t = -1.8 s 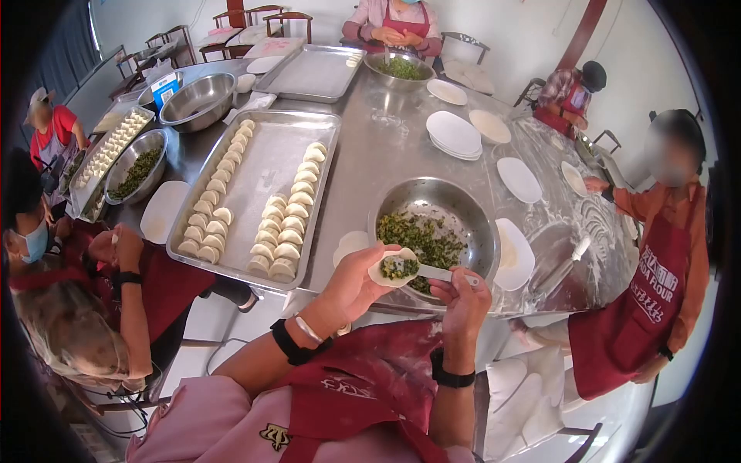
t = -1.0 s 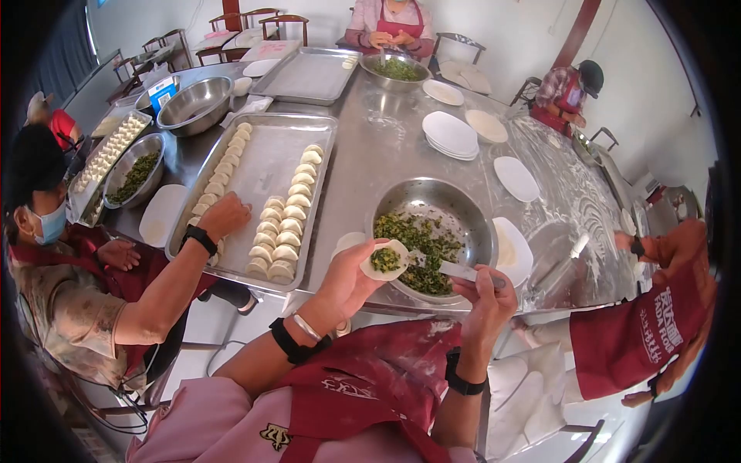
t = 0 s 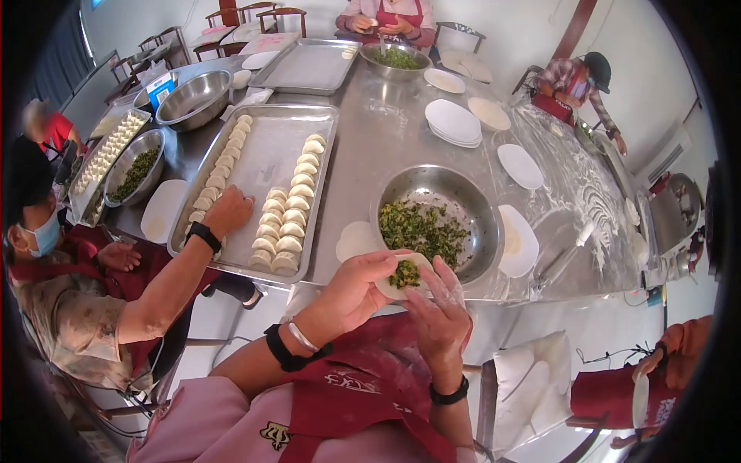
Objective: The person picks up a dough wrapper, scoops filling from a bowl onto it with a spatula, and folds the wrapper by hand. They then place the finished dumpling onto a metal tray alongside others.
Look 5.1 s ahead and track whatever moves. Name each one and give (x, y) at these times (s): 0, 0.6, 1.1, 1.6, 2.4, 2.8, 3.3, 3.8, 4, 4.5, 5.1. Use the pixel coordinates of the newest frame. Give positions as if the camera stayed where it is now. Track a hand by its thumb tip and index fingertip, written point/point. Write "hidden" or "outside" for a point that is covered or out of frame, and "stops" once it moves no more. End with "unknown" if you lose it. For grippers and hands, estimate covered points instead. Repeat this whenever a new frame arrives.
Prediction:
dough wrapper with green filling: (404, 274) (396, 282) hidden hidden (388, 241) (391, 229) (355, 254) (349, 283) (353, 286) (357, 287) (363, 298)
left hand: (393, 258)/(413, 253) (392, 275)/(410, 270) (390, 294)/(400, 273) (422, 325)/(427, 303) (380, 242)/(384, 228) (381, 234)/(382, 220) (341, 262)/(347, 241) (332, 291)/(341, 269) (336, 295)/(345, 274) (349, 295)/(355, 274) (351, 305)/(358, 284)
right hand: (409, 302)/(411, 289) (408, 281)/(409, 273) (392, 281)/(396, 275) (429, 317)/(431, 304) (387, 313)/(380, 306) (388, 295)/(376, 292) (381, 294)/(370, 283) (376, 300)/(383, 278) (364, 302)/(372, 281) (360, 296)/(370, 287) (361, 307)/(372, 285)

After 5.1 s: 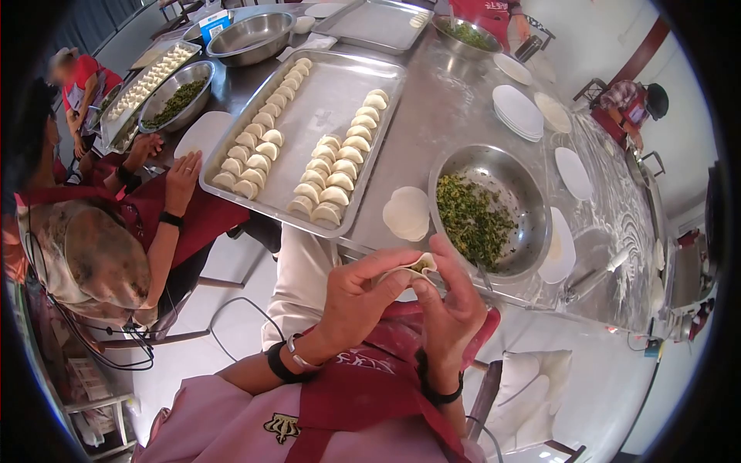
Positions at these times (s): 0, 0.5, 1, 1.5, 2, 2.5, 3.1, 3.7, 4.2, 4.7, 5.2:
dough wrapper with green filling: (418, 270) (420, 279) (412, 286) (406, 287) (430, 283) (424, 289) (428, 296) (423, 306) (421, 315) (417, 320) (412, 306)
left hand: (405, 274)/(416, 253) (406, 283)/(418, 264) (403, 290)/(414, 263) (402, 292)/(424, 256) (426, 302)/(436, 263) (422, 301)/(435, 270) (428, 309)/(442, 276) (426, 312)/(443, 287) (420, 319)/(440, 283) (421, 325)/(437, 286) (423, 317)/(435, 292)
right hand: (412, 279)/(430, 257) (414, 283)/(423, 279) (407, 290)/(420, 269) (408, 293)/(415, 277) (434, 290)/(442, 272) (426, 295)/(439, 278) (424, 302)/(432, 291) (418, 309)/(426, 298) (409, 316)/(425, 287) (405, 323)/(415, 309) (406, 314)/(416, 289)

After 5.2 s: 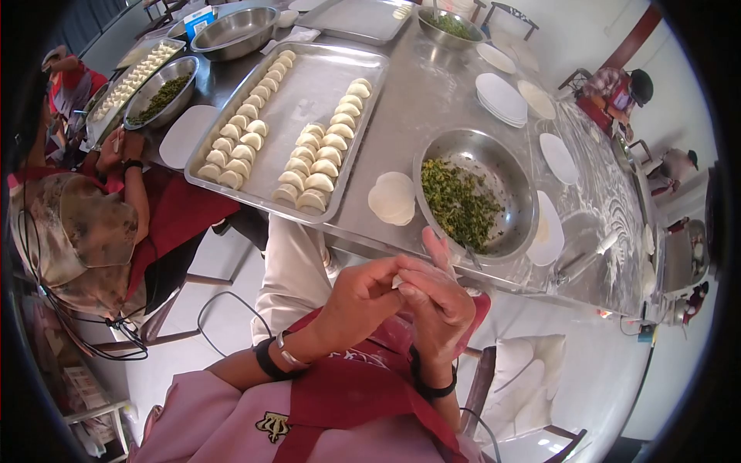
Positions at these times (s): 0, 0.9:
left hand: (413, 295)/(424, 269) (391, 276)/(413, 260)
right hand: (396, 292)/(404, 266) (403, 280)/(413, 252)

